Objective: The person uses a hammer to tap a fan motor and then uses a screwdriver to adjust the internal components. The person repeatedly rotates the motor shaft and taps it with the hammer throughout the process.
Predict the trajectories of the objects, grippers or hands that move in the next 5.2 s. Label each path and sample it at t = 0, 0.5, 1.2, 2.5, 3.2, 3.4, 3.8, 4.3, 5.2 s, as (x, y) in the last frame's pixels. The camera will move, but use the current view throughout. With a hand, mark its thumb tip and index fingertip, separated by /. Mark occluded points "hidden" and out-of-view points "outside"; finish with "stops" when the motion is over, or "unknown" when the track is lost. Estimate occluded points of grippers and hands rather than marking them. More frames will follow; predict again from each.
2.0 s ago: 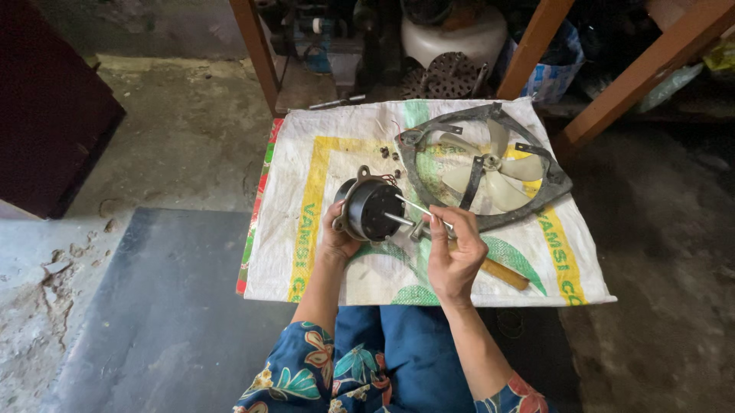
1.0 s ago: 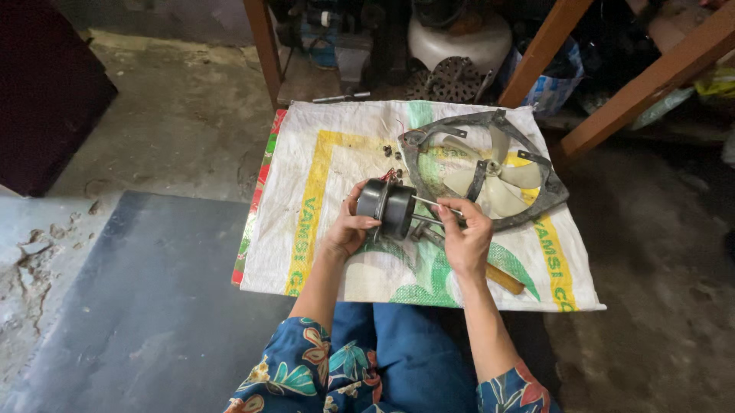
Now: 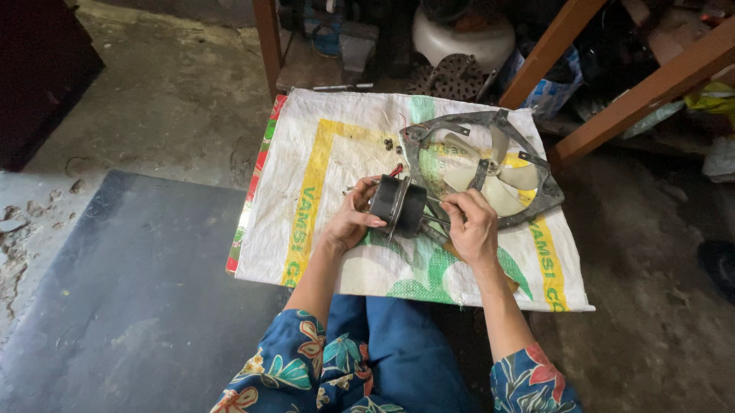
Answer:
small screwdriver: (446, 204) (444, 210) (448, 212) (450, 213) (447, 214) (442, 214) (435, 218) (421, 224) (427, 219)
left hand: (379, 227)/(382, 179) (378, 230)/(384, 181) (381, 232)/(385, 178) (377, 231)/(387, 180) (375, 229)/(384, 180) (373, 230)/(384, 180) (369, 216)/(378, 179) (367, 209)/(378, 186) (376, 212)/(380, 182)
right hand: (444, 202)/(445, 199) (440, 203)/(443, 205) (437, 207)/(442, 210) (434, 209)/(434, 207) (436, 214)/(436, 211) (438, 210)/(438, 209) (431, 214)/(431, 215) (419, 221)/(422, 220) (425, 212)/(429, 219)

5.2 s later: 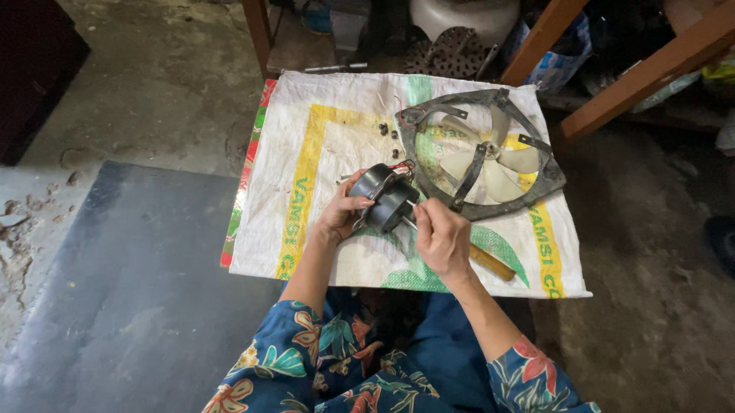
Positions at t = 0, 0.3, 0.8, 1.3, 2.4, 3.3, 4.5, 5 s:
small screwdriver: (421, 211) (422, 209) (425, 209) (426, 209) (427, 210) (425, 212) (452, 210) (437, 213)
left hand: (370, 203)/(375, 172) (370, 203)/(376, 173) (371, 204)/(375, 173) (371, 203)/(375, 173) (370, 203)/(378, 178) (371, 204)/(379, 178) (372, 194)/(378, 178) (355, 183)/(370, 178)
right hand: (419, 204)/(423, 211) (421, 201)/(425, 215) (413, 199)/(423, 214) (426, 206)/(430, 208) (425, 209)/(427, 210) (425, 211)/(429, 206) (457, 212)/(449, 221) (437, 215)/(437, 220)

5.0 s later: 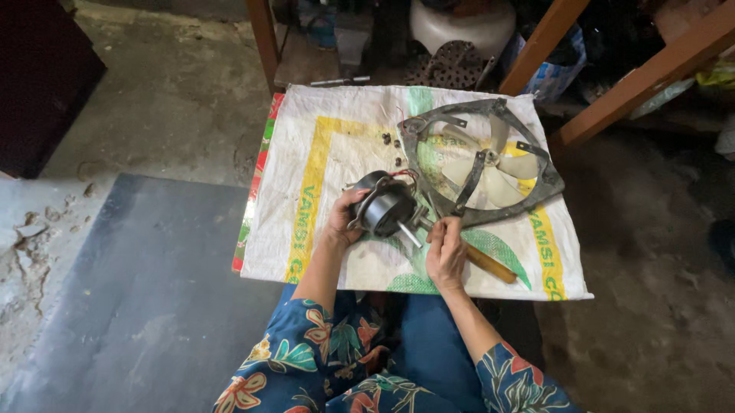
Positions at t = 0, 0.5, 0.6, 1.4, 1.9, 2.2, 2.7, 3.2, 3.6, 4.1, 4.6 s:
black fan motor: (384, 204) (370, 195) (370, 196) (376, 192) (378, 193) (380, 193) (387, 202) (393, 200) (387, 203) (401, 196) (404, 200)
small screwdriver: (438, 220) (430, 224) (431, 223) (411, 187) (407, 185) (407, 188) (418, 197) (427, 204) (401, 154) hidden hidden
left hand: (359, 192)/(373, 188) (340, 174)/(364, 173) (342, 174)/(363, 172) (346, 171)/(376, 171) (350, 172)/(373, 168) (353, 175)/(370, 165) (370, 187)/(386, 182) (374, 189)/(388, 187) (382, 195)/(393, 190) (413, 198)/(376, 185) (424, 205)/(372, 192)
right hand: (437, 222)/(438, 227) (434, 224)/(435, 227) (431, 224)/(434, 227) (404, 183)/(409, 184) (400, 183)/(404, 184) (401, 187)/(405, 185) (406, 190)/(412, 197) (437, 176)/(432, 153) (402, 161)/(409, 145) (436, 181)/(439, 172) (415, 198)/(437, 172)

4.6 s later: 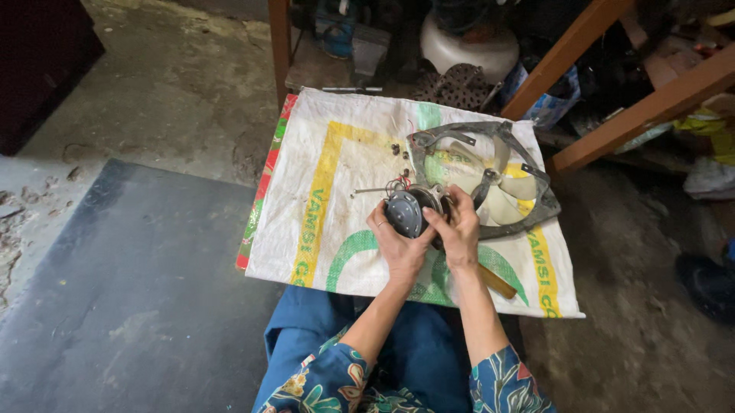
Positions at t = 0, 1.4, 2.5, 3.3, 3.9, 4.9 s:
hammer with wooden handle: (472, 263) (472, 263) (472, 263) (467, 263) (455, 256) (456, 256)
left hand: (434, 220)/(381, 201) (439, 226)/(385, 202) (405, 215)/(392, 196) stops
right hand: (426, 212)/(447, 187) (450, 198)/(448, 200) (445, 250)/(464, 238) (476, 220)/(457, 229) (461, 219)/(448, 227) (465, 219)/(451, 227)

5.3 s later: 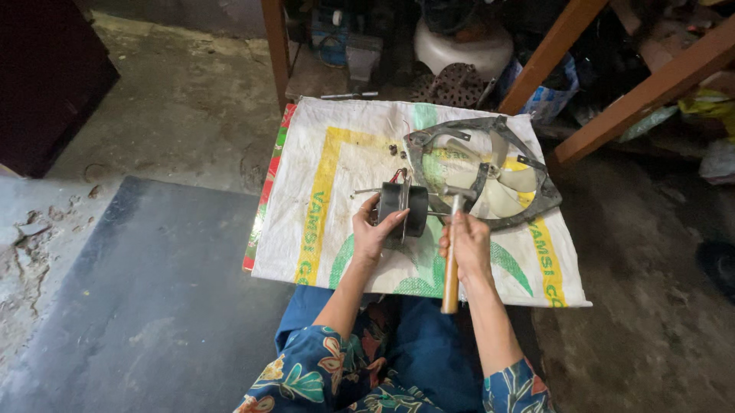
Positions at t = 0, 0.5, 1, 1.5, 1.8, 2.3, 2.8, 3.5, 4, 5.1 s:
hammer with wooden handle: (454, 249) (453, 245) (456, 246) (453, 249) (497, 239) (467, 246) (461, 258) stops
left hand: (402, 214)/(384, 195) (401, 212)/(382, 193) (399, 212)/(384, 196) (400, 212)/(384, 196) (419, 212)/(381, 200) (431, 200)/(371, 199) (425, 201)/(372, 197) (398, 212)/(382, 190) (394, 215)/(384, 192) (390, 220)/(390, 199)
right hand: (456, 211)/(444, 221) (462, 211)/(450, 219) (468, 213)/(456, 220) (456, 217)/(447, 225) (479, 216)/(489, 218) (457, 221)/(461, 221) (443, 219)/(459, 207) (422, 223)/(440, 193) (420, 215)/(428, 190) (419, 216)/(432, 198)

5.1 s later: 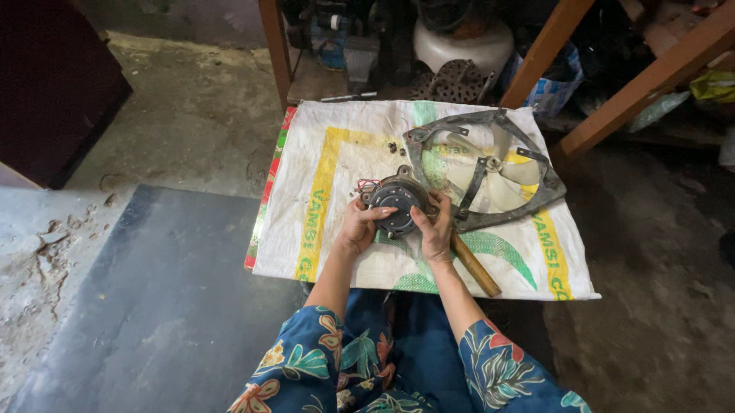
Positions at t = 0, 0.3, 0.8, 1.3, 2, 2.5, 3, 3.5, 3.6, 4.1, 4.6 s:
right hand: (415, 209)/(429, 191) (414, 209)/(428, 192) (413, 209)/(426, 191) (415, 208)/(426, 192) (418, 208)/(429, 192) (416, 206)/(427, 191) (415, 207)/(425, 192) (414, 207)/(425, 192) (413, 208)/(425, 192) (414, 208)/(423, 192) (448, 198)/(428, 190)

